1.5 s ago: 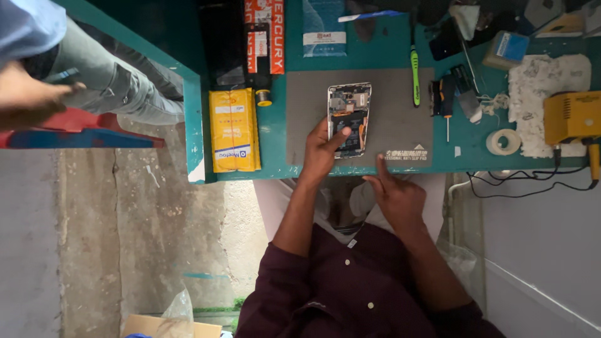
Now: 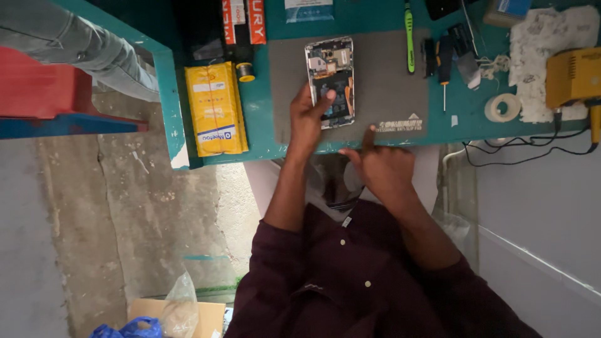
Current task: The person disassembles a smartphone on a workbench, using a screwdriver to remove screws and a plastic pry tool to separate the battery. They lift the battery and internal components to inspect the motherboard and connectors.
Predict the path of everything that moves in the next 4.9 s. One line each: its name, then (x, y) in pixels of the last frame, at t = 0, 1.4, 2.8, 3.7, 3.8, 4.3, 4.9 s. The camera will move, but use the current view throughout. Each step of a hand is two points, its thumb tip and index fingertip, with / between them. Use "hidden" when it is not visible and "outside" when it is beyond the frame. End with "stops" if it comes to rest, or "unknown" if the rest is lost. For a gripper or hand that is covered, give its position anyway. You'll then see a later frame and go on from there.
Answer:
right hand: (342, 152)/(374, 125) (360, 148)/(372, 123) (370, 151)/(370, 152) (368, 149)/(369, 149) (368, 148)/(369, 149) (370, 149)/(371, 148) (371, 146)/(372, 144)

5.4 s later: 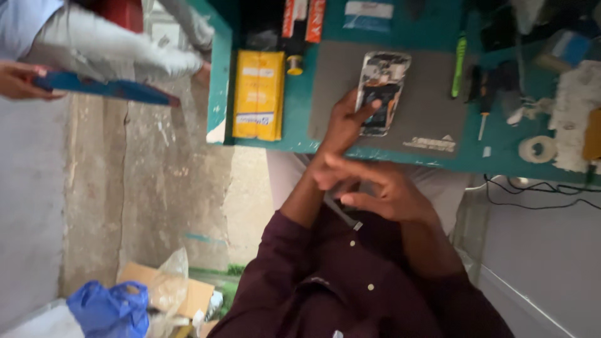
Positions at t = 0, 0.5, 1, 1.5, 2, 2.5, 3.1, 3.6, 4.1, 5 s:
opened smartphone with exposed battery: (380, 94) (383, 91) (382, 92) (384, 94) (384, 94) (383, 94) (385, 97) (390, 102) stops
left hand: (378, 102)/(379, 86) (379, 101)/(379, 84) (380, 102)/(379, 86) (380, 104)/(378, 85) (380, 106)/(379, 89) (379, 106)/(379, 93) (383, 106)/(383, 97) (382, 97)/(390, 91) stops
right hand: (344, 201)/(331, 164) (442, 103)/(435, 128) (433, 86)/(424, 113) (426, 88)/(421, 114) (425, 89)/(419, 118) (423, 90)/(417, 118) (421, 93)/(423, 110) (411, 100)/(415, 88) (409, 102)/(414, 87) (403, 107)/(417, 91)

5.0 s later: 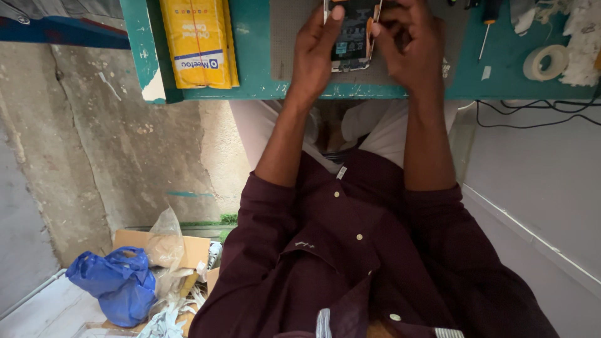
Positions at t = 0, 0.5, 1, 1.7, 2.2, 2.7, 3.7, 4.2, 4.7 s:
opened smartphone with exposed battery: (351, 24) (351, 25) (346, 25) (347, 24) (347, 23) (348, 23) (341, 31) stops
left hand: (337, 14)/(354, 4) (331, 10)/(348, 10) (326, 12)/(345, 7) (363, 37)/(349, 13) (360, 36)/(348, 11) (357, 36)/(348, 10) (352, 26)/(347, 14) (360, 35)/(341, 7) (364, 40)/(349, 12)
right hand: (373, 25)/outside (360, 43)/outside (356, 59)/outside (353, 56)/outside (354, 57)/outside (359, 42)/outside (361, 52)/(378, 2) (400, 6)/outside (502, 3)/(499, 9)

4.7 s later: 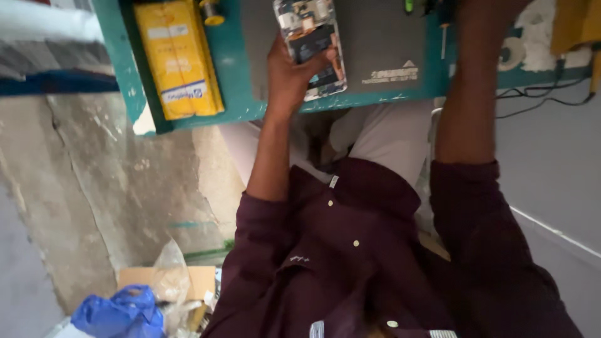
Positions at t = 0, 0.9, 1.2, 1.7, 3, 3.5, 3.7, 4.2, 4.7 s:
opened smartphone with exposed battery: (312, 45) (316, 50) (316, 50) stops
metal tweezers: hidden (462, 11) (413, 24) (388, 28) (395, 33) (401, 28) (393, 32) (387, 30) (382, 28)
left hand: (332, 51)/(315, 27) (334, 55)/(317, 35) (335, 56)/(317, 37) (336, 57)/(318, 39) (336, 58)/(321, 42) stops
right hand: (462, 1)/(460, 7) (430, 29)/(447, 9) (429, 37)/(422, 22) (416, 35)/(395, 17) (382, 43)/(393, 29) (384, 39)/(396, 26) (385, 41)/(398, 26) (384, 28)/(392, 17) (387, 28)/(391, 21)

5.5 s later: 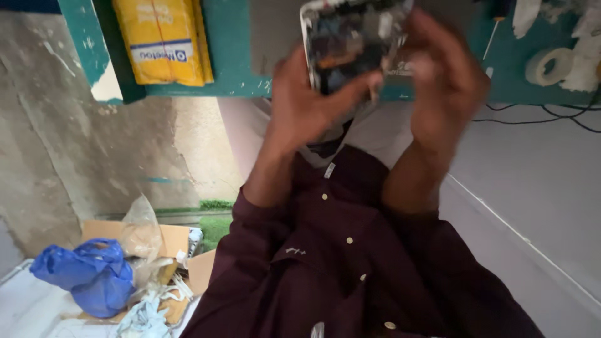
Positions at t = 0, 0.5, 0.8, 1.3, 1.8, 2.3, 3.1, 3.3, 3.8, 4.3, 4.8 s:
opened smartphone with exposed battery: (353, 52) (369, 117) (351, 134) (343, 148) (342, 156) (350, 151) (356, 153) (356, 152) (355, 148) (354, 146) (351, 142)
left hand: (372, 85)/(350, 47) (383, 160)/(354, 113) (376, 160)/(352, 116) (375, 178)/(349, 128) (371, 185)/(345, 141) (375, 183)/(352, 145) (377, 183)/(355, 147) (376, 184)/(354, 148) (376, 179)/(354, 141) (377, 178)/(355, 140) (375, 171)/(349, 133)
right hand: (420, 69)/(425, 34) (425, 134)/(425, 125) (403, 124)/(392, 95) (393, 133)/(378, 105) (401, 149)/(376, 121) (403, 154)/(382, 127) (404, 146)/(390, 123) (407, 149)/(393, 123) (404, 141)/(391, 121) (402, 141)/(391, 120) (399, 134)/(388, 113)

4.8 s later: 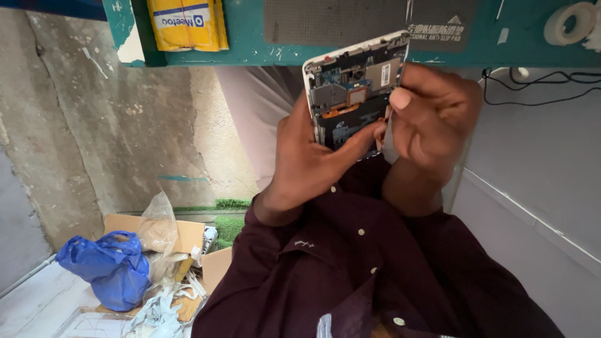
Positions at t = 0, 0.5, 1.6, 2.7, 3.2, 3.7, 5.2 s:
opened smartphone with exposed battery: (355, 101) (331, 75) (332, 91) (336, 87) (335, 86) (333, 87) (374, 81)
left hand: (379, 129)/(353, 90) (355, 96)/(335, 64) (341, 105)/(325, 73) (342, 103)/(324, 70) (343, 102)/(327, 73) (339, 99)/(321, 67) (371, 107)/(364, 66)
right hand: (404, 93)/(392, 70) (394, 126)/(401, 55) (389, 144)/(406, 131) (395, 136)/(405, 130) (390, 123)/(404, 123) (374, 151)/(386, 146) (394, 93)/(420, 32)

